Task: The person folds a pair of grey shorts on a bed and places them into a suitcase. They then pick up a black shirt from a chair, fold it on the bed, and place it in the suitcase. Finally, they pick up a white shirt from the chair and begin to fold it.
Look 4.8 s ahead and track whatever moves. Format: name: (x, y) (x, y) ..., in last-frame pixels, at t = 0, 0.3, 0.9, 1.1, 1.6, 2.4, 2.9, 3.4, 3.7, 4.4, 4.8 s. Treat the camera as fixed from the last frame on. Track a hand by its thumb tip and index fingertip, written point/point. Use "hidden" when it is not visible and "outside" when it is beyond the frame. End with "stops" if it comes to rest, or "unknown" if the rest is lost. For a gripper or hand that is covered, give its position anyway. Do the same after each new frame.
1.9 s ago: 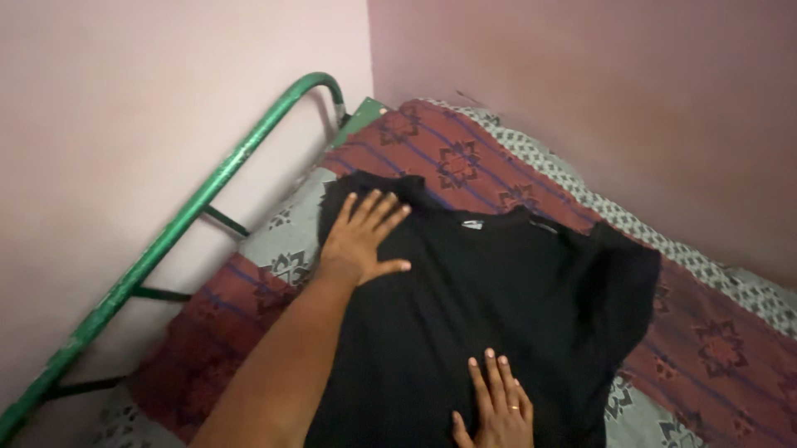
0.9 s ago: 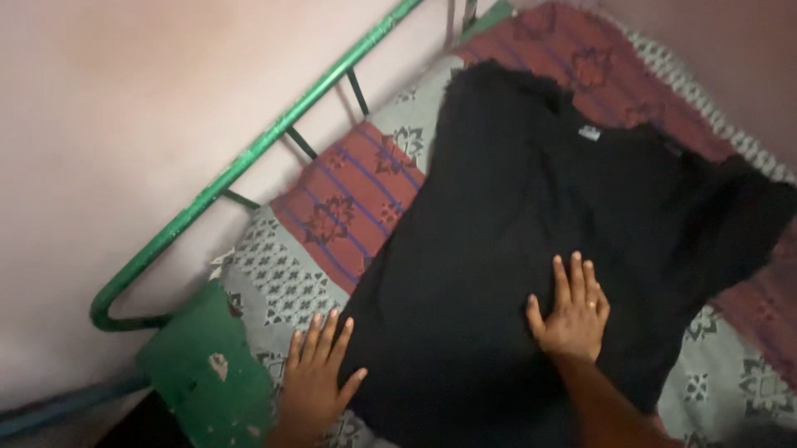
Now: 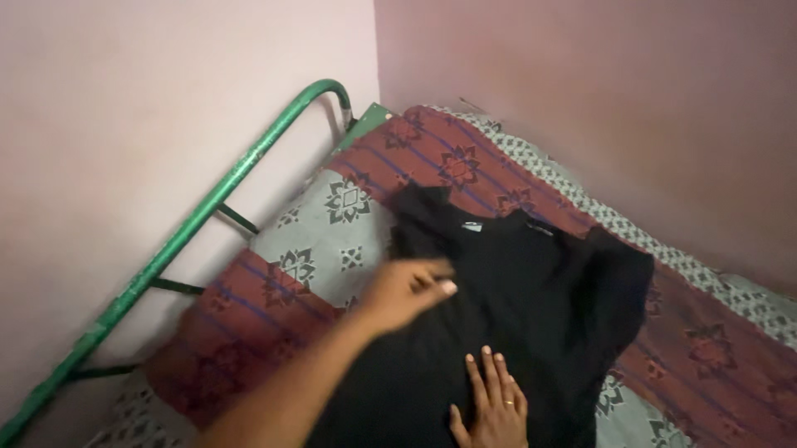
black t-shirt: (471, 355) (472, 353) (455, 361) (456, 358) (453, 360) (463, 368) (460, 370) (466, 376) (474, 380) (470, 382) (466, 379)
left hand: (446, 282)/(439, 275) (431, 267)/(394, 239) (242, 221)/(252, 220) (253, 190)/(266, 183) (273, 182)/(244, 187) outside outside outside outside outside (424, 359)/(412, 343)
right hand: (457, 406)/(475, 356) (455, 404)/(474, 357) (455, 402)/(473, 352) (455, 401)/(473, 351) (455, 404)/(473, 353) (452, 421)/(473, 369) (445, 421)/(469, 374) (447, 422)/(471, 378) (446, 427)/(470, 380) (438, 429)/(461, 381) (431, 431)/(456, 382)

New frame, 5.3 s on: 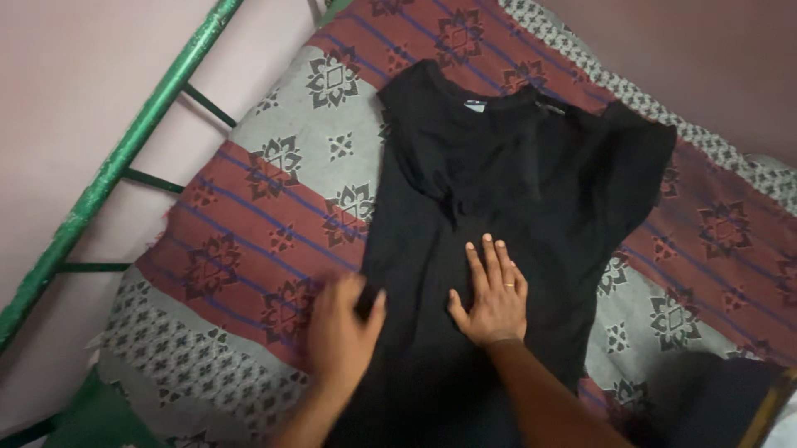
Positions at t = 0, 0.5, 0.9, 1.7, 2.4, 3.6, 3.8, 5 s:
black t-shirt: (479, 255) (497, 252) (487, 255) (491, 247) (449, 245) (441, 246) (441, 249) (448, 247)
left hand: (382, 295)/(360, 279) (343, 435)/(321, 420) (435, 359)/(418, 312) (451, 314)/(446, 264) (445, 310)/(439, 263) (452, 319)/(447, 269) (451, 321)/(444, 269) (444, 319)/(436, 269)
right hand: (454, 290)/(474, 244) (471, 287)/(492, 242) (465, 291)/(483, 242) (543, 375)/(581, 374) outside/(513, 443) outside/(428, 444) outside (478, 426)/(483, 423)

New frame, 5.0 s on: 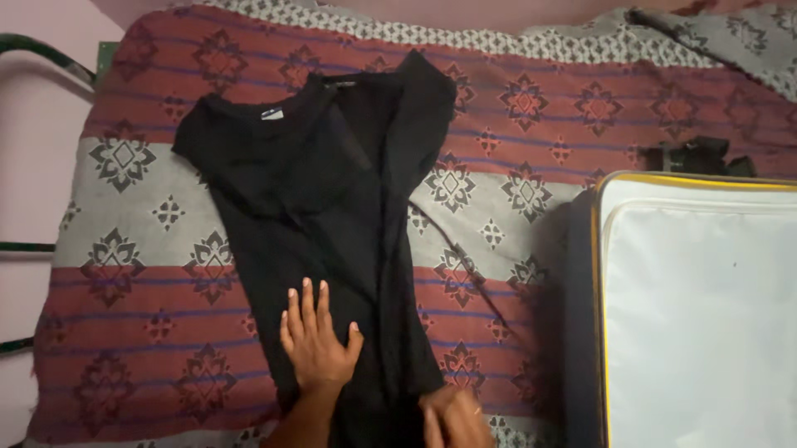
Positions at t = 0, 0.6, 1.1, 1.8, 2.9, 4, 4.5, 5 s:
black t-shirt: (334, 255) (332, 261) (326, 259) (331, 262) (334, 250) (358, 263) (333, 268) (340, 259)
left hand: (353, 324)/(320, 284) (361, 333)/(324, 292) (464, 173)/(451, 127) (258, 123)/(257, 122) (237, 113)/(191, 85) outside (353, 265)/(319, 221) (350, 262)/(328, 216)
right hand: (421, 404)/(423, 400) (398, 361)/(403, 326) (408, 345)/(403, 328) (407, 353)/(401, 336) (402, 356)/(411, 319) (398, 372)/(409, 325) (392, 375)/(400, 326) (390, 376)/(411, 341)

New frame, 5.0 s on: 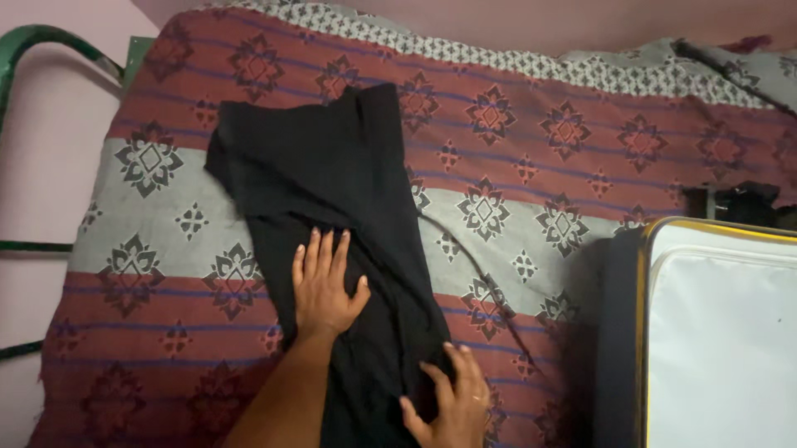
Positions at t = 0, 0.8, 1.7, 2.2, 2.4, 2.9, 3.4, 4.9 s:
black t-shirt: (355, 274) (350, 273) (349, 294) (340, 301) (339, 289) (335, 297) (340, 300) (311, 300)
left hand: (364, 277)/(345, 229) (364, 281)/(347, 228) (360, 254)/(347, 233) (271, 208)/(246, 215) (255, 163)/(228, 169) (162, 166)/(167, 166) (405, 239)/(394, 189) (229, 141)/(205, 101)
right hand: (404, 398)/(427, 362) (384, 423)/(388, 419) (399, 399)/(406, 363) (400, 391)/(407, 362) (400, 388)/(408, 359) (404, 388)/(411, 359) (409, 384)/(415, 355) (414, 372)/(408, 362)

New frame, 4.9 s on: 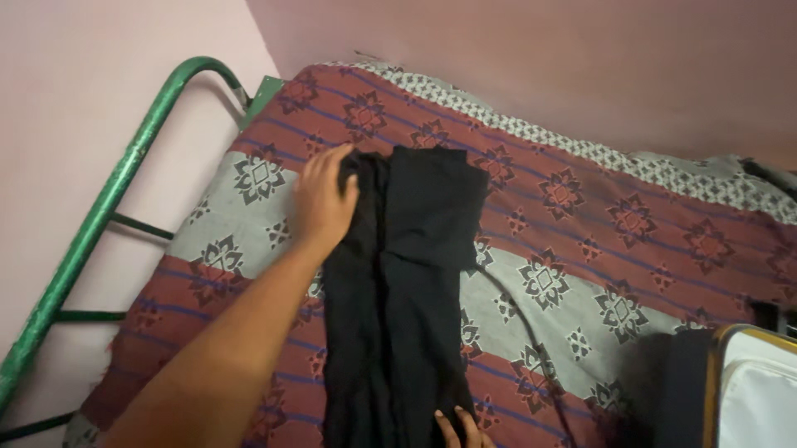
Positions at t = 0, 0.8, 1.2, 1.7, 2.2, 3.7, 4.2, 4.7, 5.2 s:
black t-shirt: (392, 330) (402, 330) (402, 333) (396, 336) (391, 320) (408, 306) (408, 306) (408, 306) (407, 339)
left hand: (352, 182)/(345, 148) (375, 157)/(362, 167) (338, 137)/(345, 129) (426, 213)/(435, 155) (448, 251)/(451, 226) (384, 275)/(378, 232) (383, 276)/(374, 232) (398, 356)/(390, 315) outside
right hand: (447, 425)/(442, 414) (447, 425)/(446, 413) (450, 423)/(445, 412) (436, 434)/(443, 410) (423, 436)/(435, 399) (416, 294)/(439, 251) (416, 295)/(437, 251) (413, 342)/(434, 295) outside

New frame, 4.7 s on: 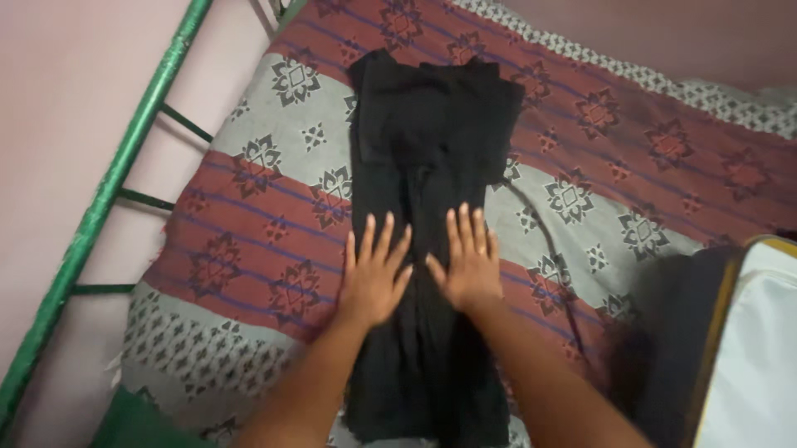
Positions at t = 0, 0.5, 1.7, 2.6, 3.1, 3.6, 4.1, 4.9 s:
black t-shirt: (423, 236) (422, 265) (444, 353) (430, 297) (439, 272) (422, 277) (460, 355) outside
left hand: (413, 266)/(407, 225) outside/(421, 405) (429, 334)/(438, 304) (419, 403)/(418, 360) (419, 235)/(427, 192) (407, 334)/(409, 246) (437, 401)/(456, 349) outside
right hand: (428, 256)/(453, 212) outside/(450, 409) (497, 342)/(489, 307) (448, 396)/(438, 367) (470, 242)/(467, 217) (442, 330)/(434, 254) (522, 428)/(503, 361) outside

